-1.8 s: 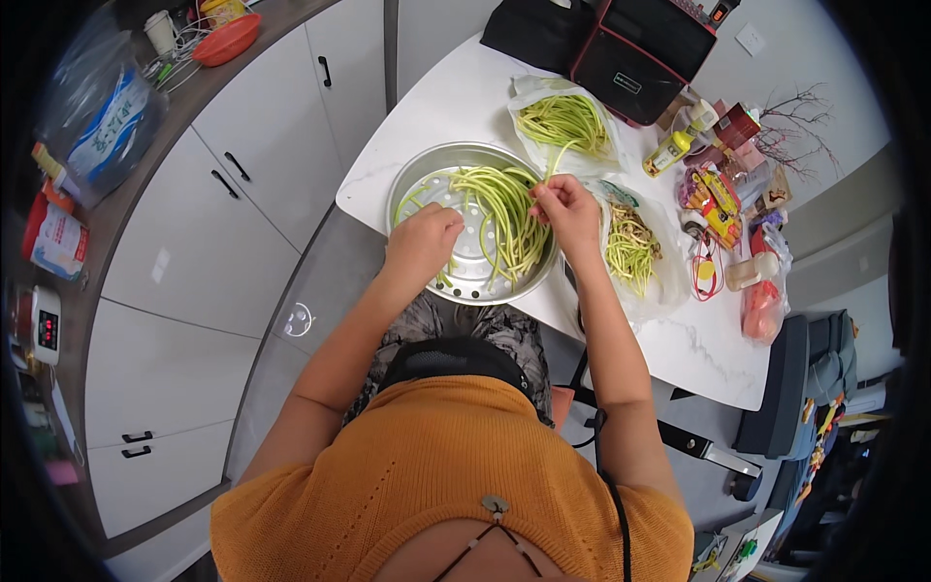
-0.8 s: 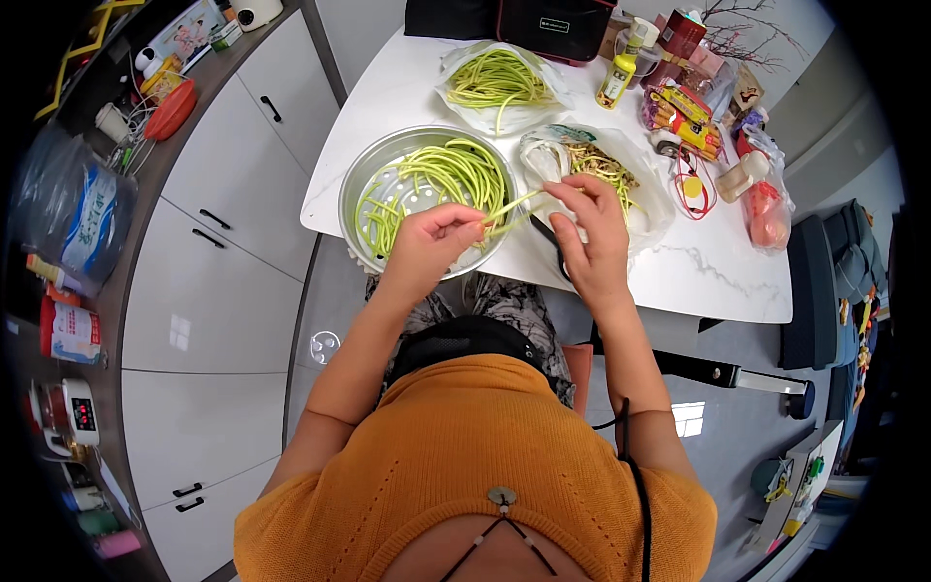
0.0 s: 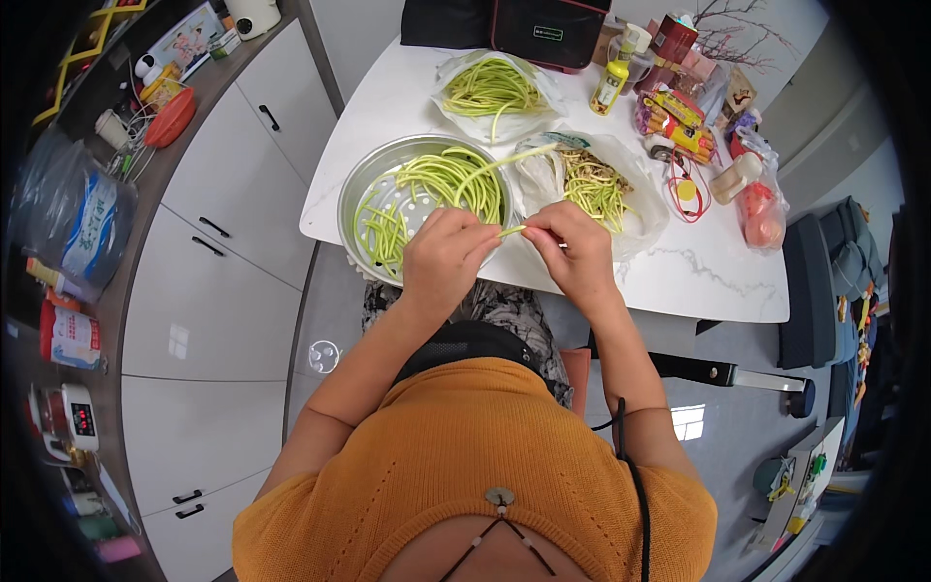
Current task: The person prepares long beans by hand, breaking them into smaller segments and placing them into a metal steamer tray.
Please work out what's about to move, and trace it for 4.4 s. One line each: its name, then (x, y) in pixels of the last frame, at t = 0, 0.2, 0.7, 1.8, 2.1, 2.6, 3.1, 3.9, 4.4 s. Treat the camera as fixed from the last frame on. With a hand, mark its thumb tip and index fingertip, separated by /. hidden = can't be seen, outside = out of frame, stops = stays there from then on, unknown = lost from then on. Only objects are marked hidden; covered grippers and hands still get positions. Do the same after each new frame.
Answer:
long green bean: (464, 186) (508, 209) (506, 213) (460, 238) (466, 232) (526, 226) (508, 199) (498, 234) (490, 235)
left hand: (492, 240)/(490, 227) (507, 252)/(506, 236) (499, 235)/(501, 226) (443, 213)/(457, 208) (438, 209)/(450, 205) (480, 230)/(493, 228) (468, 217)/(446, 180) (488, 228)/(490, 221) (472, 222)/(477, 217)
right hand: (528, 232)/(533, 226) (536, 222)/(540, 218) (532, 224)/(535, 219) (536, 224)/(523, 207) (534, 227)/(534, 221) (570, 202)/(560, 199) (548, 218)/(545, 217) (512, 251)/(516, 246) (508, 252)/(513, 245)

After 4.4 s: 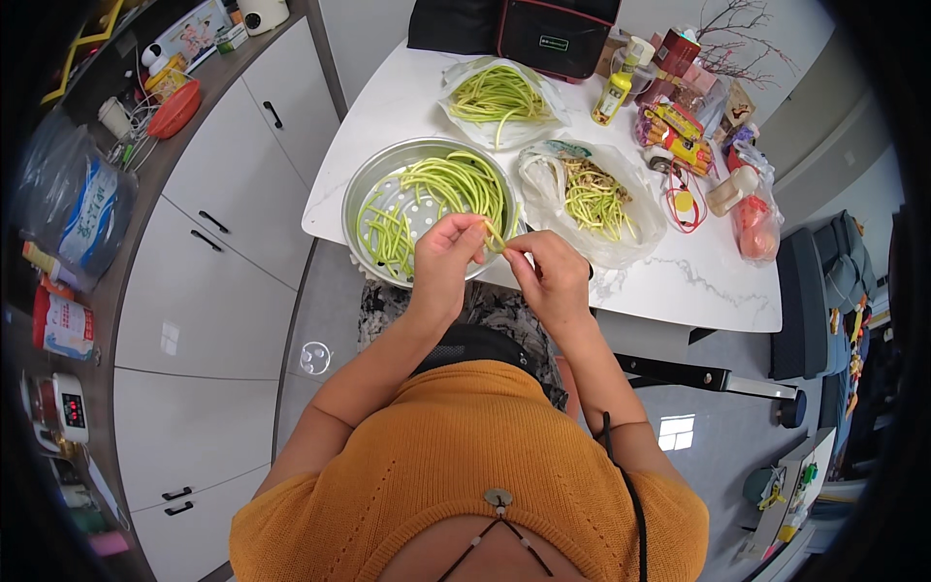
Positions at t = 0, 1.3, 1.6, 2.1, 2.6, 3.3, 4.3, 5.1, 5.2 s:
long green bean: hidden hidden hidden (434, 191) (502, 208) (457, 223) (421, 200) (437, 209) (440, 210)
left hand: (477, 225)/(482, 220) (385, 209)/(391, 201) (397, 208)/(402, 203) (407, 174)/(426, 170) (485, 226)/(493, 222) (499, 234)/(504, 223) (398, 181)/(416, 177) (409, 181)/(426, 180) (409, 183)/(428, 185)
right hand: (511, 255)/(516, 249) (471, 217)/(473, 212) (464, 213)/(461, 207) (484, 243)/(464, 223) (542, 215)/(546, 191) (556, 236)/(560, 226) (579, 212)/(584, 182) (521, 246)/(522, 239) (531, 232)/(533, 227)

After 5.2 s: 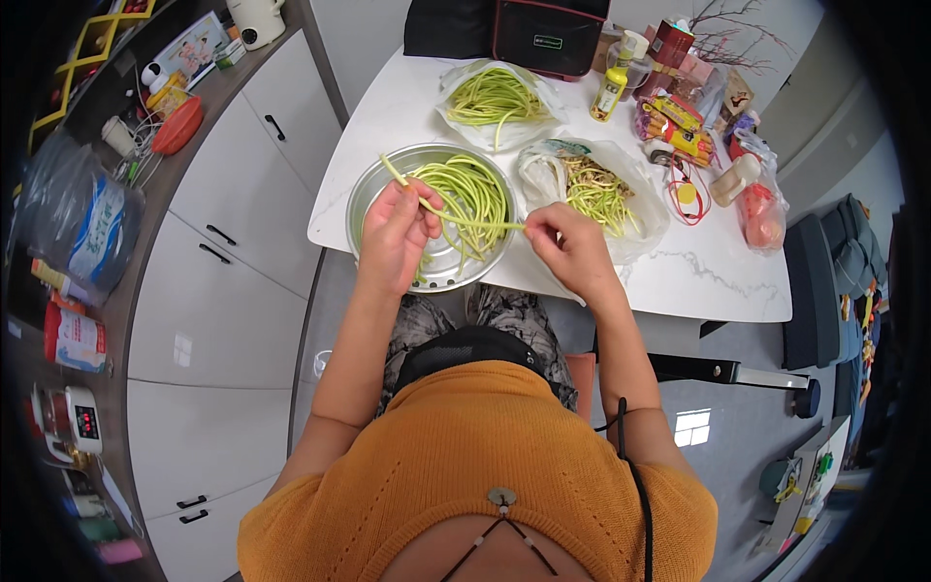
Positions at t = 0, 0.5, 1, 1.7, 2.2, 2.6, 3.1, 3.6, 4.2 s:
long green bean: (439, 214) (506, 234) (466, 231) (477, 235) (483, 239) (419, 214) hidden hidden hidden
left hand: (407, 189)/(426, 190) (448, 218)/(464, 222) (427, 216)/(441, 219) (435, 216)/(450, 223) (454, 224)/(472, 227) (409, 204)/(425, 204) (388, 217)/(384, 203) (386, 219)/(385, 208) (430, 220)/(433, 210)
right hand: (531, 232)/(533, 226) (592, 192)/(582, 190) (612, 186)/(618, 167) (553, 209)/(556, 200) (535, 220)/(542, 217) (565, 210)/(564, 214) (555, 194)/(556, 192) (465, 207)/(475, 206) (480, 188)/(482, 193)

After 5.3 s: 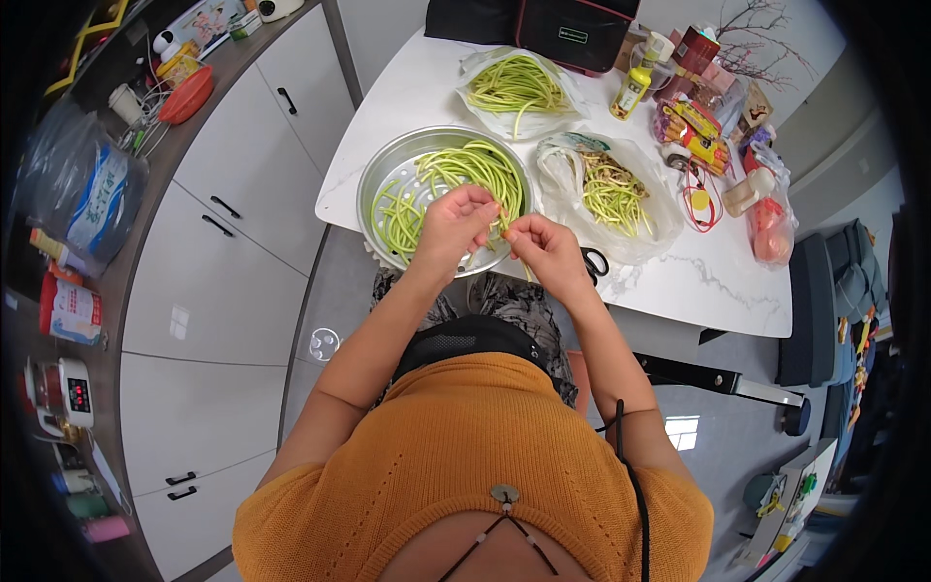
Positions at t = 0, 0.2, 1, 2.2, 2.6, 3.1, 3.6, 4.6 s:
long green bean: (502, 228) (488, 237) (505, 229) (514, 243) (517, 235) (527, 238) (534, 229) (529, 227)
left hand: (493, 204)/(492, 205) (475, 191)/(474, 191) (497, 218)/(490, 227) (507, 257)/(508, 273) (507, 246)/(507, 246) (525, 258)/(511, 264) (515, 249)/(518, 246) (514, 243)/(514, 239)
right hand: (507, 237)/(504, 237) (501, 250)/(500, 246) (532, 235)/(534, 233) (562, 211)/(557, 196) (548, 225)/(555, 221) (543, 223)/(554, 225) (561, 220)/(546, 220) (542, 231)/(542, 225)

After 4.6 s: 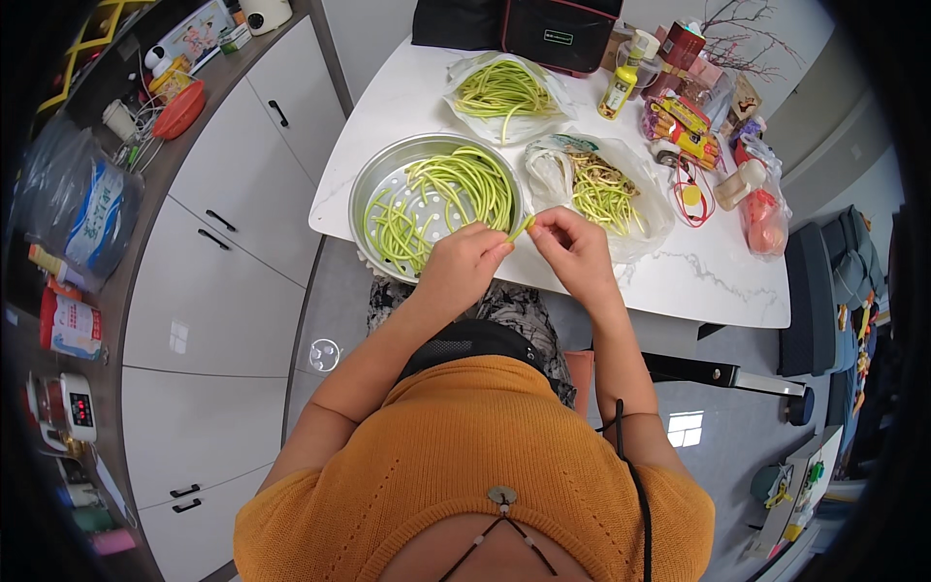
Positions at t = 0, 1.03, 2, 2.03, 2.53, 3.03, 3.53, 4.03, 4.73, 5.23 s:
long green bean: hidden hidden (509, 214) (508, 213) (493, 202) (530, 238) (497, 240) (502, 237) (516, 236) (472, 211)
left hand: (504, 246)/(504, 242) (388, 220)/(400, 214) (450, 207)/(459, 204) (455, 206)/(465, 202) (489, 209)/(498, 216) (526, 246)/(531, 247) (489, 210)/(498, 211) (487, 204)/(500, 202) (510, 241)/(524, 246) (455, 191)/(469, 191)
right hand: (532, 233)/(532, 227) (532, 205)/(531, 200) (507, 222)/(505, 200) (509, 227)/(507, 205) (522, 262)/(521, 246) (543, 210)/(541, 206) (521, 243)/(516, 232) (516, 245)/(508, 231) (559, 198)/(557, 189) (519, 241)/(516, 237)

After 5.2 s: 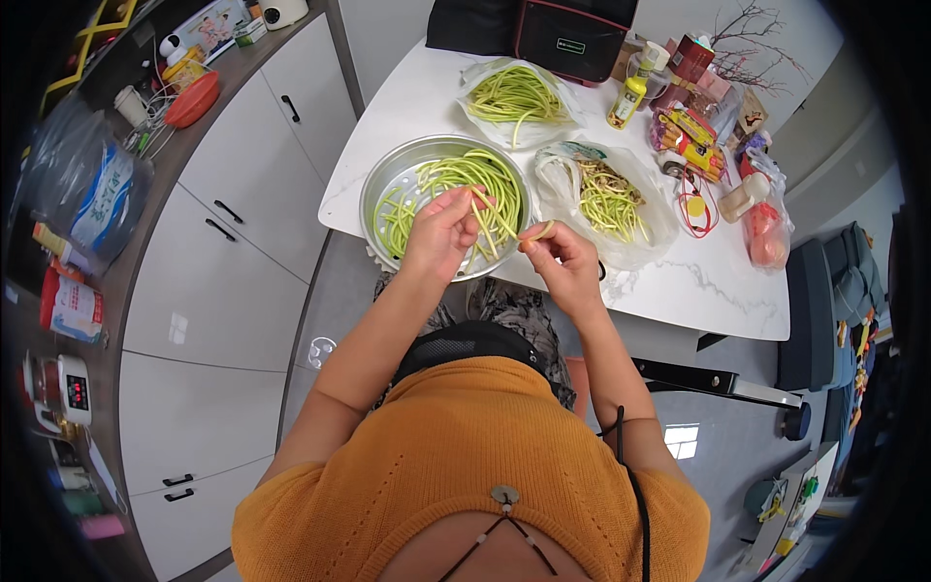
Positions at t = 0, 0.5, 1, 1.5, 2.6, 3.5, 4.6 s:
long green bean: hidden hidden hidden hidden (446, 198) (489, 201) (479, 242)
left hand: (466, 192)/(479, 192) (431, 189)/(440, 181) (428, 191)/(434, 182) (466, 241)/(475, 233) (425, 186)/(431, 184) (457, 208)/(457, 182) (470, 192)/(488, 194)
right hand: (527, 243)/(524, 239) (636, 192)/(635, 186) (623, 201)/(656, 183) (623, 212)/(634, 221) (557, 215)/(550, 208) (555, 193)/(533, 202) (493, 260)/(488, 244)

